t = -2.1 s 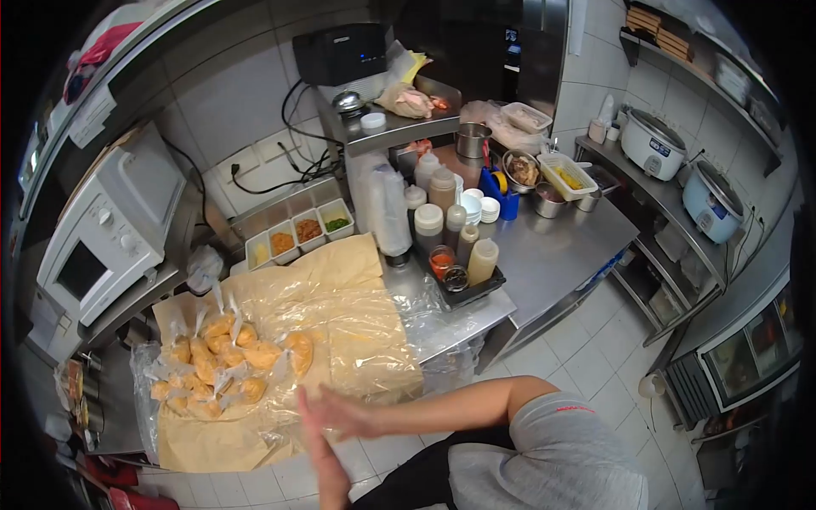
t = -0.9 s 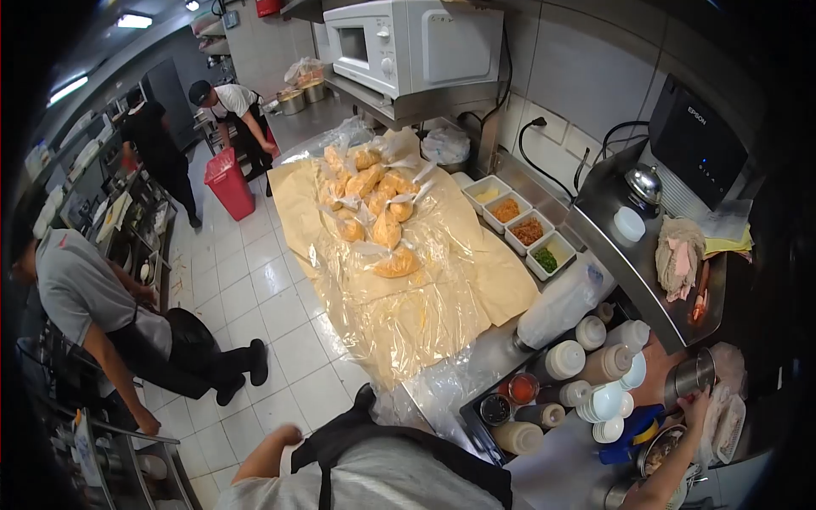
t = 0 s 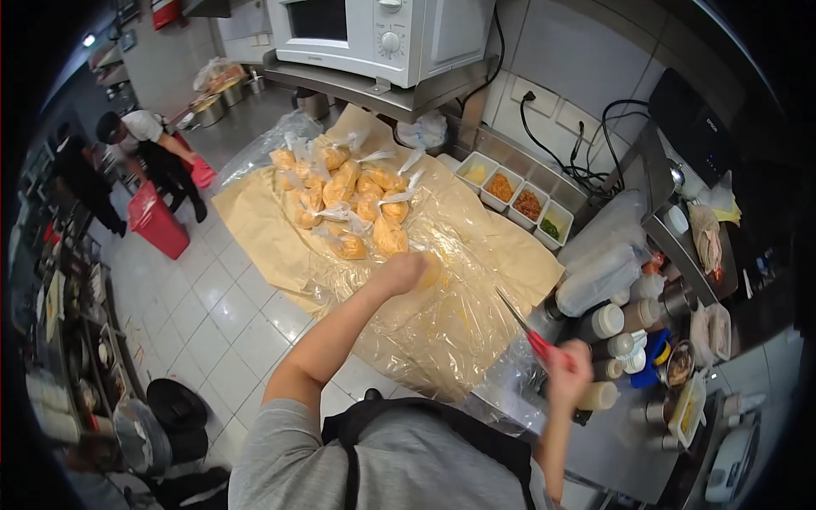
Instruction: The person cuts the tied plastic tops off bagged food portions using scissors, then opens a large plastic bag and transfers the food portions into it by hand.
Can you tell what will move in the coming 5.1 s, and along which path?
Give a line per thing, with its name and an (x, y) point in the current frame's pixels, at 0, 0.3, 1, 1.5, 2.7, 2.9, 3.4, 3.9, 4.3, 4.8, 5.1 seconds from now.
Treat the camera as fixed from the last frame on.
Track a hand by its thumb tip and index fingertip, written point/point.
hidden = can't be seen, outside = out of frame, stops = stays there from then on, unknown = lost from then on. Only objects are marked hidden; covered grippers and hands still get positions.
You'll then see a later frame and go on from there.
red-handled scissors: (535, 339) (471, 335) (441, 331) (440, 298) (420, 316) (421, 298) (444, 278) (447, 293) (438, 299) (438, 305) (437, 319)
small bag of orange food: (431, 270) (470, 284) (456, 293) (462, 287) (493, 276) stops
small bag of orange food: (367, 207) (367, 207) (367, 207) (367, 207) (405, 244) (404, 244) (408, 242) (393, 247) (383, 250) (396, 258) (410, 273)
left hand: (427, 265)/(420, 263) (443, 281)/(438, 283) (423, 290)/(418, 290) (421, 291)/(417, 286) (403, 268)/(392, 259) (403, 267)/(392, 257) (410, 249)/(408, 243) (410, 255)/(398, 245) (389, 271)/(389, 266) (405, 283)/(403, 282) (403, 255)/(401, 252)
right hand: (554, 357)/(561, 357) (469, 349)/(480, 345) (436, 339)/(433, 341) (431, 295)/(434, 306) (423, 309)/(411, 324) (418, 292)/(413, 305) (437, 273)/(434, 283) (444, 283)/(436, 303) (436, 293)/(425, 302) (450, 296)/(431, 303) (446, 305)/(421, 313)

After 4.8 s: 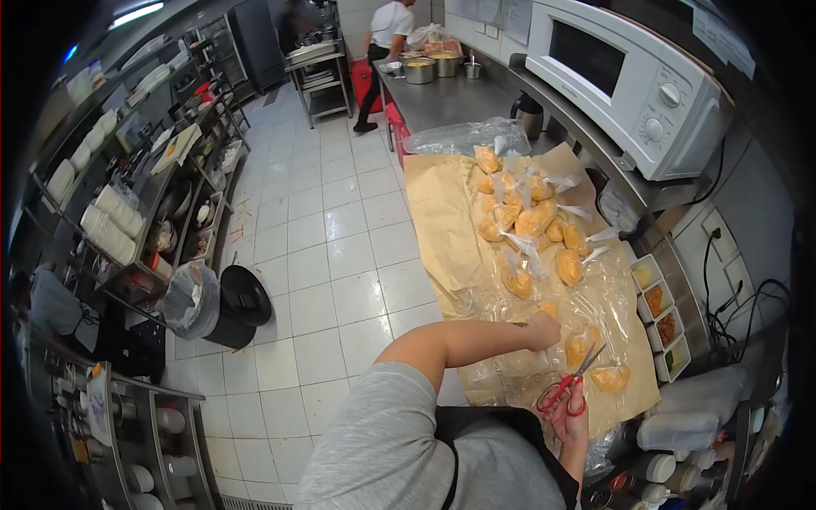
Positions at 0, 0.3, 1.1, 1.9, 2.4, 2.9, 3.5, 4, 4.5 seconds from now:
red-handled scissors: (569, 382) (564, 395) (535, 361) (554, 339) (549, 335) (532, 343) (529, 332) (530, 333) (539, 326)
small bag of orange food: (547, 314) (558, 337) (561, 340) hidden hidden hidden hidden hidden hidden
left hand: (545, 341)/(542, 339) (565, 321)/(563, 316) (542, 333)/(544, 329) (520, 278)/(517, 261) (547, 280)/(545, 278) (532, 308)/(527, 301) (530, 307)/(525, 301) (533, 305)/(525, 301) (517, 310)/(523, 303)
right hand: (585, 382)/(563, 375) (580, 388)/(555, 382) (542, 340)/(533, 346) (526, 316)/(527, 316) (508, 317)/(512, 312) (509, 320)/(515, 312) (509, 325)/(518, 313) (512, 326)/(522, 310) (527, 331)/(541, 307)

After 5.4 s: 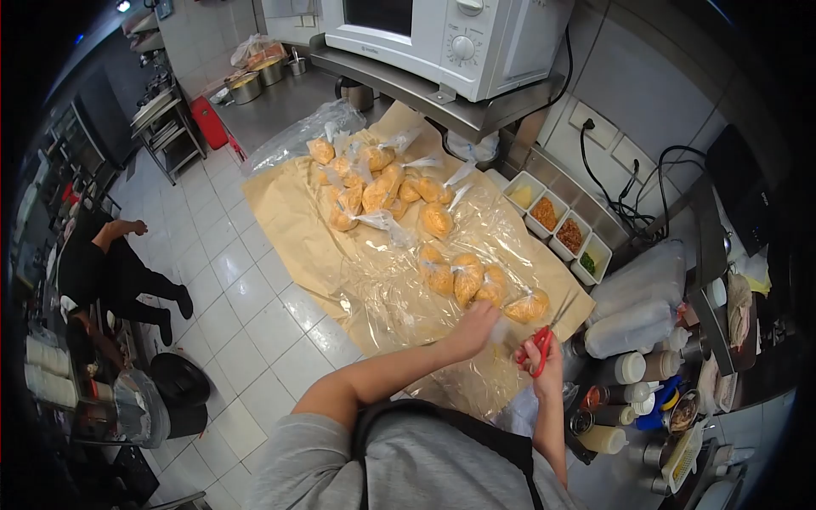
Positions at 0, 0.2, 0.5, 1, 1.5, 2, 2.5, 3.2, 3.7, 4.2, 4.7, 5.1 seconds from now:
red-handled scissors: (543, 339) (559, 347) (541, 344) (434, 329) (435, 320) (431, 310) (440, 359) (420, 358) (407, 330) (433, 294) (459, 314) (411, 334)
small bag of orange food: (381, 189) (381, 189) (381, 189) (423, 252) (377, 241) (411, 261) (452, 287) (428, 320) (426, 312) (450, 248) stops
small bag of orange food: hidden hidden hidden hidden (380, 203) (380, 203) (380, 203) (380, 203) (380, 203) (383, 200) (421, 241) (420, 286)
left hand: (489, 333)/(496, 314) (505, 296)/(510, 258) (403, 249)/(402, 235) (402, 193)/(398, 196) (348, 254)/(352, 256) (399, 239)/(398, 238) (444, 290)/(440, 283) (398, 305)/(392, 307) (394, 306)/(390, 307) (382, 227)/(372, 218) (390, 211)/(394, 219) (390, 275)/(392, 279)
right hand: (528, 342)/(537, 332) (545, 347)/(552, 336) (528, 345)/(534, 333) (432, 336)/(427, 333) (432, 323)/(428, 323) (431, 312)/(422, 314) (441, 382)/(427, 363) (426, 360)/(409, 365) (404, 328)/(398, 341) (423, 292)/(423, 297) (465, 317)/(447, 316) (414, 329)/(402, 346)

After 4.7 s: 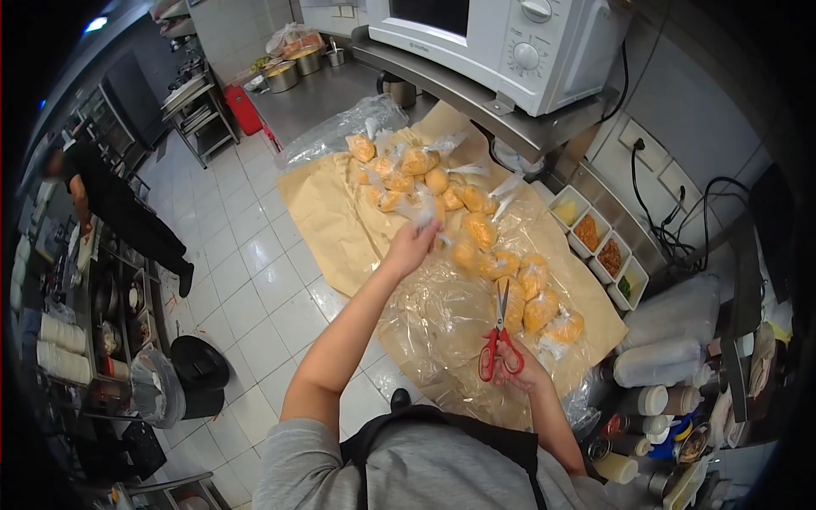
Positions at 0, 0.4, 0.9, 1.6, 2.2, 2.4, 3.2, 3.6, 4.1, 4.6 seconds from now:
red-handled scissors: (498, 337) (448, 353) (433, 324) (463, 345) (467, 329) (460, 332) (455, 349) (276, 345) (391, 309) (451, 324)
small bag of orange food: (464, 255) (459, 300) (456, 300) (479, 294) (479, 294) (479, 294) hidden hidden hidden hidden
small bag of orange food: (476, 199) (476, 199) (476, 199) hidden hidden hidden (451, 279) (450, 278) (453, 277) hidden
left hand: (436, 224)/(439, 231) (430, 288)/(431, 292) (427, 296)/(428, 301) (508, 198)/(501, 182) (489, 185)/(489, 179) (499, 205)/(499, 197) (444, 294)/(447, 296) (445, 296)/(444, 295) (448, 297)/(448, 293) (443, 288)/(448, 292)
right hand: (505, 342)/(485, 336) (453, 351)/(437, 363) (430, 319)/(420, 336) (458, 331)/(456, 336) (468, 319)/(459, 329) (462, 321)/(455, 328) (469, 362)/(458, 365) (279, 334)/(271, 354) (394, 300)/(381, 314) (461, 314)/(446, 325)

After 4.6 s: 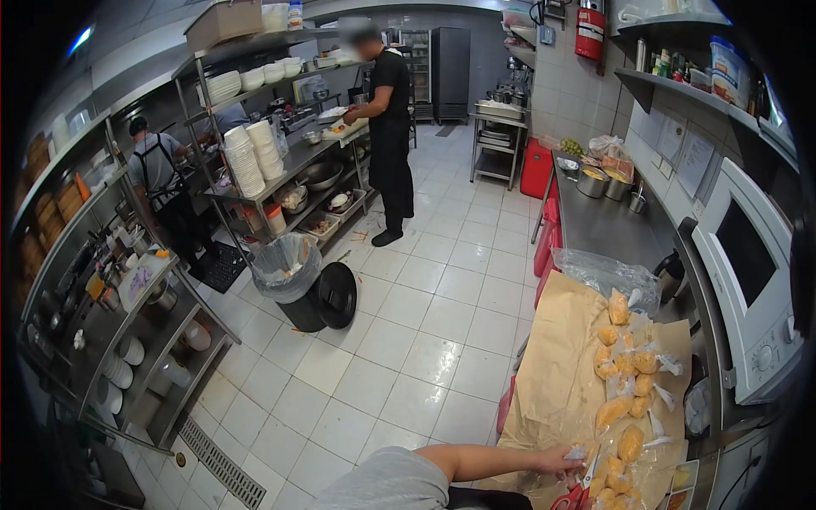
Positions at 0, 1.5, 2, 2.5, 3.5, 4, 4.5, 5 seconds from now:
red-handled scissors: (576, 493) (573, 390) (567, 416) (582, 458) (584, 485) (584, 485) (585, 484) (562, 508)
left hand: (581, 463)/(579, 467) (576, 440)/(575, 442) (567, 448)/(566, 448) (572, 445)/(565, 449) (569, 449)/(566, 448) (570, 447)/(566, 445) (574, 443)/(560, 449) (609, 435)/(595, 440)
right hand: (587, 493)/(574, 492) (572, 382)/(563, 381) (573, 406)/(566, 404) (582, 457)/(581, 453) (569, 479)/(585, 471) (570, 478)/(586, 472) (573, 477)/(587, 473) outside/(553, 501)

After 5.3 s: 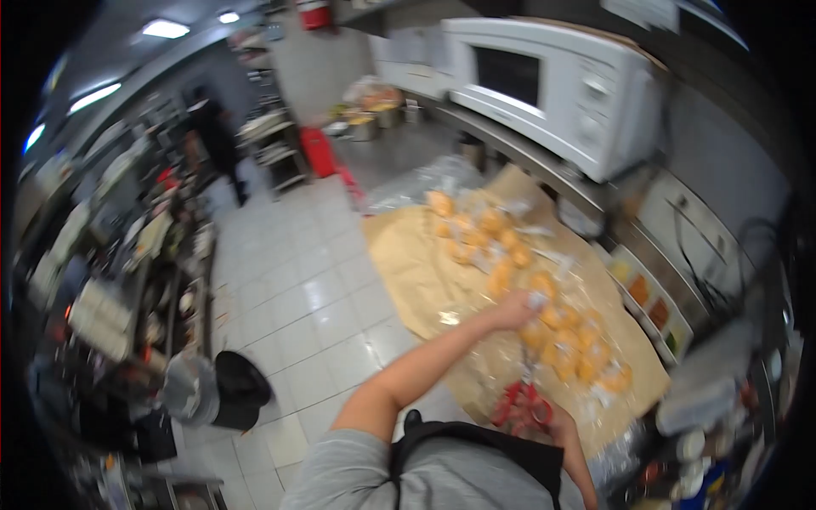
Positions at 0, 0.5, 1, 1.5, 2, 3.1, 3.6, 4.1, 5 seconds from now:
red-handled scissors: (525, 393) (500, 391) (505, 391) (480, 365) (472, 337) hidden (486, 351) (548, 325) (483, 342)
small bag of orange food: (543, 286) (543, 286) (543, 286) (543, 286) (543, 286) hidden (564, 276) (537, 306) (557, 298)
small bag of orange food: (533, 331) (504, 335) (500, 313) (494, 314) (489, 312) hidden hidden hidden (495, 308)
left hand: (540, 306)/(530, 311) (503, 314)/(500, 314) (491, 316)/(488, 313) (463, 316)/(461, 315) (461, 316)/(459, 317) (558, 273)/(559, 270) (574, 258)/(577, 246) (537, 283)/(539, 272) (465, 317)/(463, 315)
right hand: (539, 396)/(503, 392) (520, 397)/(488, 392) (523, 398)/(490, 393) (487, 358)/(469, 374) (467, 335)/(463, 346) (470, 378)/(469, 370) (481, 343)/(480, 343) (554, 310)/(542, 319) (480, 339)/(475, 356)

